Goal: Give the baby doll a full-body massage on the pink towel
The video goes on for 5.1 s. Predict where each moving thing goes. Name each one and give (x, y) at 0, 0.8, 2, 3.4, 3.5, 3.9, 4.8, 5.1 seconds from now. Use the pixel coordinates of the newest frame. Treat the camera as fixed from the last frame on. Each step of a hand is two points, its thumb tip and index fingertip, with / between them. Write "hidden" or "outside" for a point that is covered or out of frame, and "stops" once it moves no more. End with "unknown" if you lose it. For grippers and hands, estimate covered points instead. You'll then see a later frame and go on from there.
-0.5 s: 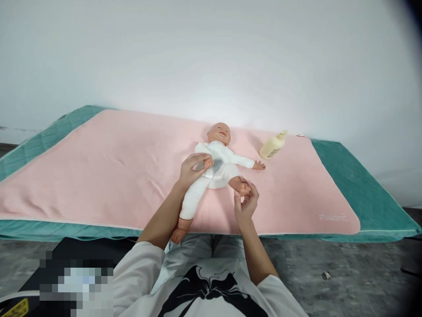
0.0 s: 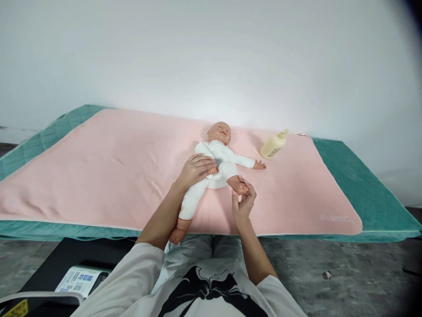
left hand: (212, 170)/(217, 166) (177, 148)/(172, 142) (165, 146)/(158, 144) (207, 168)/(211, 165) (207, 168)/(211, 165) (205, 164)/(205, 160) (165, 151)/(161, 150) (163, 153)/(159, 152)
right hand: (233, 192)/(244, 182) (249, 213)/(259, 204) (245, 228)/(255, 219) (238, 188)/(250, 180) (237, 188)/(249, 179) (244, 195)/(255, 186) (238, 227)/(246, 218) (239, 227)/(244, 218)

